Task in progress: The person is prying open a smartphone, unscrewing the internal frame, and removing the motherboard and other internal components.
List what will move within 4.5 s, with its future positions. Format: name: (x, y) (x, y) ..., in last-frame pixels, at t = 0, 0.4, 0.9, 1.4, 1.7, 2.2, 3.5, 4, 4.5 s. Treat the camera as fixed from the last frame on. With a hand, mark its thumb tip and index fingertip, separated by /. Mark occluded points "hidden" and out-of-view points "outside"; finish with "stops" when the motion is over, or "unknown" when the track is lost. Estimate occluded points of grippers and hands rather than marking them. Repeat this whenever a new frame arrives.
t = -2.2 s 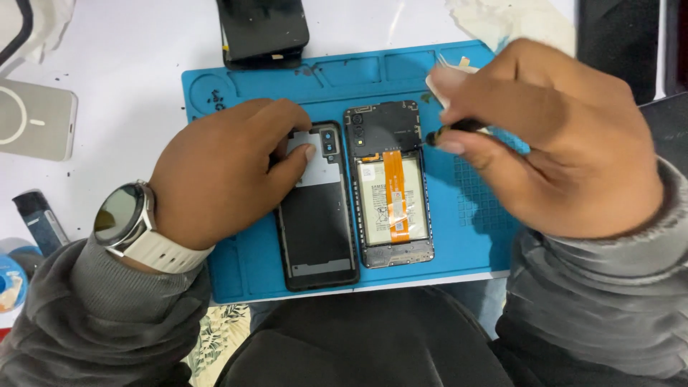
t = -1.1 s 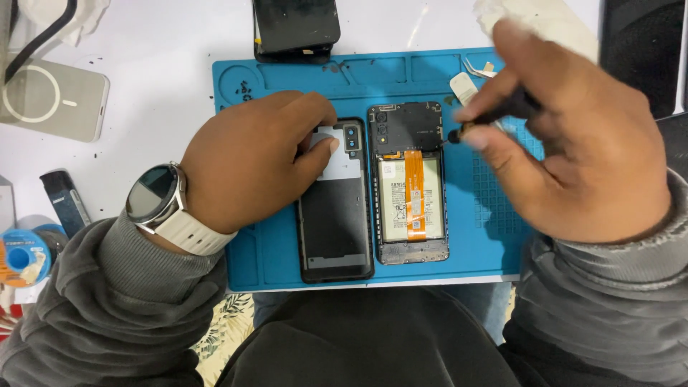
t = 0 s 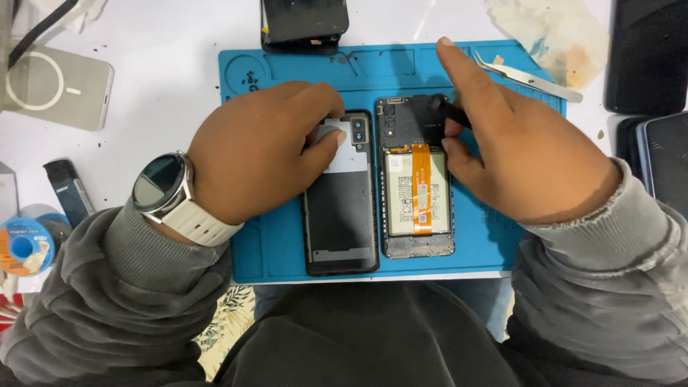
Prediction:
black precision screwdriver: (456, 114) (441, 121) (461, 117) (440, 122) (439, 121) (382, 165) (537, 58) (533, 58) (510, 63)
right hand: (455, 144)/(445, 50) (454, 145)/(438, 58) (454, 134)/(449, 48) (451, 138)/(439, 60) (457, 148)/(441, 63) (385, 172)/(371, 106) (521, 35)/outside (500, 37)/outside (475, 56)/(493, 1)

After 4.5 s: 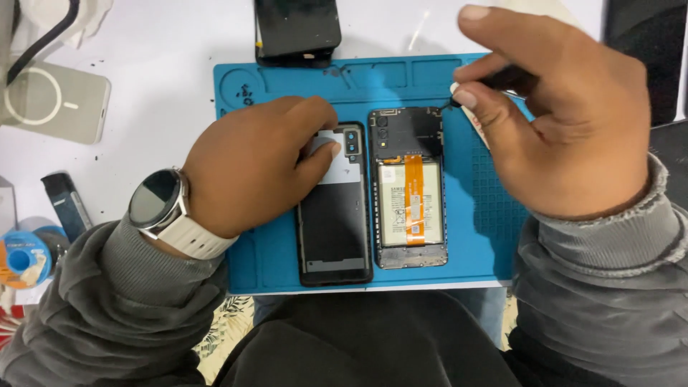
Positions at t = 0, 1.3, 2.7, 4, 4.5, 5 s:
black precision screwdriver: (497, 82) (507, 74) (502, 78) (512, 66) (519, 62) (509, 67)
right hand: (464, 74)/(478, 24) (488, 75)/outside (465, 83)/outside (510, 64)/outside (506, 62)/outside (490, 60)/outside

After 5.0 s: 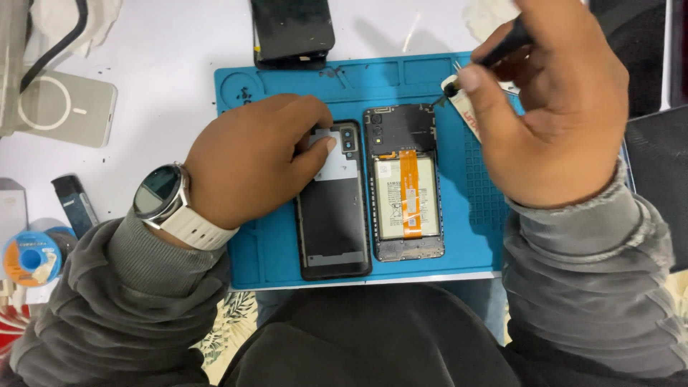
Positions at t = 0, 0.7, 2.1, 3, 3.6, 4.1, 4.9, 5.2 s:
black precision screwdriver: (490, 60) (461, 86) (423, 79) (507, 48) (464, 79) (459, 83) (437, 71) (436, 70)
right hand: (473, 55)/outside (448, 108)/(448, 23) (441, 117)/(425, 57) (477, 40)/(497, 51) (435, 67)/outside (420, 70)/(479, 6) (408, 75)/(424, 14) (425, 74)/outside

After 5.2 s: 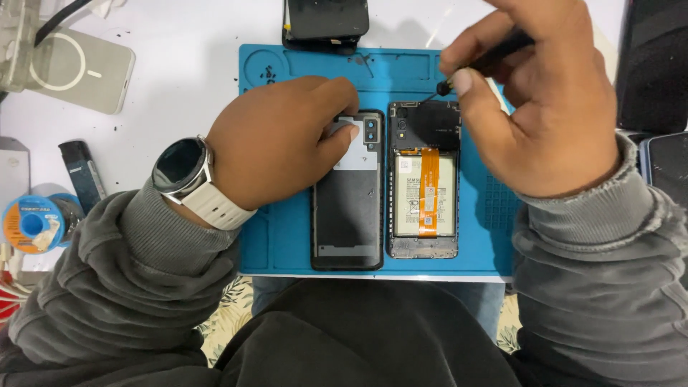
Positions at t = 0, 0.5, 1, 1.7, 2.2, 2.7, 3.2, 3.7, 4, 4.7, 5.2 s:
black precision screwdriver: (486, 62) (483, 70) (480, 79) (475, 77) (515, 44) (424, 94) (402, 106) (408, 124) (435, 90) (493, 44) (480, 52)
right hand: (469, 66)/outside (444, 79)/(477, 13) (452, 82)/(478, 19) (453, 75)/(482, 24) (516, 42)/outside (434, 106)/(414, 39) (427, 101)/(398, 46) (422, 129)/(397, 58) (432, 99)/(427, 36) (465, 34)/outside (444, 51)/outside

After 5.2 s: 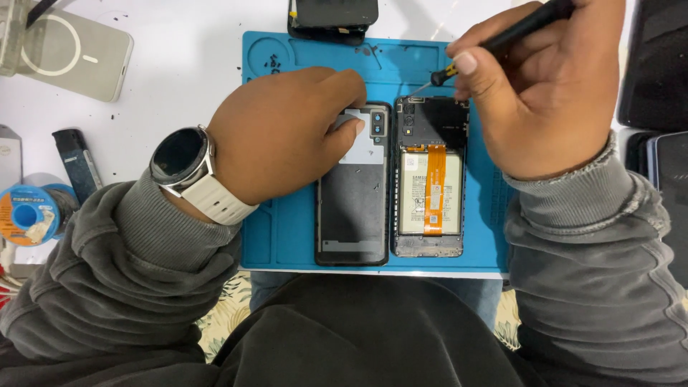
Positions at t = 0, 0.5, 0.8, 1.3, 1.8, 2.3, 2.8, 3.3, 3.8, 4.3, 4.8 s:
black precision screwdriver: (497, 45) (442, 59) (439, 68) (441, 62) (452, 47) (455, 54) (458, 64) (525, 22) (492, 100) stops
left hand: (353, 123)/(346, 110) (352, 120)/(347, 109) (354, 120)/(350, 109) (354, 121)/(350, 108) (356, 122)/(352, 108) (355, 123)/(351, 109) (353, 120)/(349, 111) (353, 122)/(351, 109) (351, 121)/(348, 111) (351, 120)/(348, 109) (368, 127)/(373, 110)
right hand: (458, 43)/outside (431, 68)/(412, 9) (400, 72)/(412, 31) (404, 74)/(409, 17) (409, 59)/(419, 5) (437, 59)/outside (438, 84)/outside (524, 14)/outside (464, 149)/(474, 94) (467, 136)/(475, 85) (469, 111)/(482, 96)

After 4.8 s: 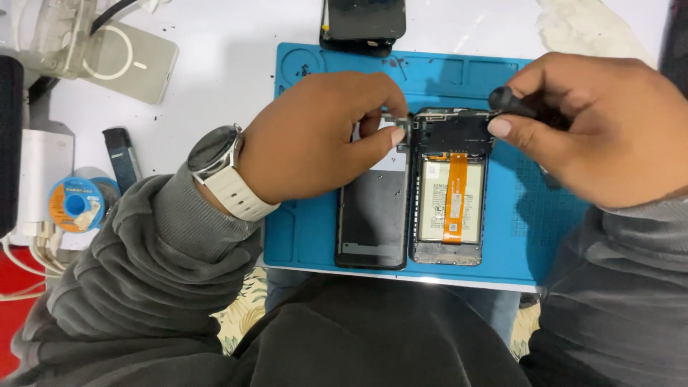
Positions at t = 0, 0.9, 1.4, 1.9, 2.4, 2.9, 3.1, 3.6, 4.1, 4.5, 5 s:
black precision screwdriver: (522, 108) (527, 118) (521, 122) (523, 120) (512, 118) (493, 121) (489, 125) (479, 133) (479, 134) (509, 91) (471, 135)
black plastic motherboard cover: (451, 121) (437, 112) (435, 112) (436, 109) (432, 111) (431, 101) (432, 105) (427, 103) (426, 111) (439, 139) (423, 136)
left hand: (396, 133)/(401, 117) (397, 154)/(402, 119) (403, 148)/(390, 145) (395, 151)/(386, 152) (394, 147)/(391, 143) (393, 99)/(404, 80) (396, 101)/(408, 84) (395, 104)/(413, 76) (377, 102)/(411, 91) (399, 148)/(424, 128) (407, 137)/(411, 131)
right hand: (495, 121)/(509, 106) (476, 130)/(486, 119) (471, 132)/(484, 133) (473, 133)/(482, 125) (471, 138)/(483, 125) (460, 134)/(479, 115) (458, 137)/(480, 122) (454, 147)/(471, 132) (454, 146)/(466, 130) (488, 111)/(488, 121) (427, 124)/(437, 109)

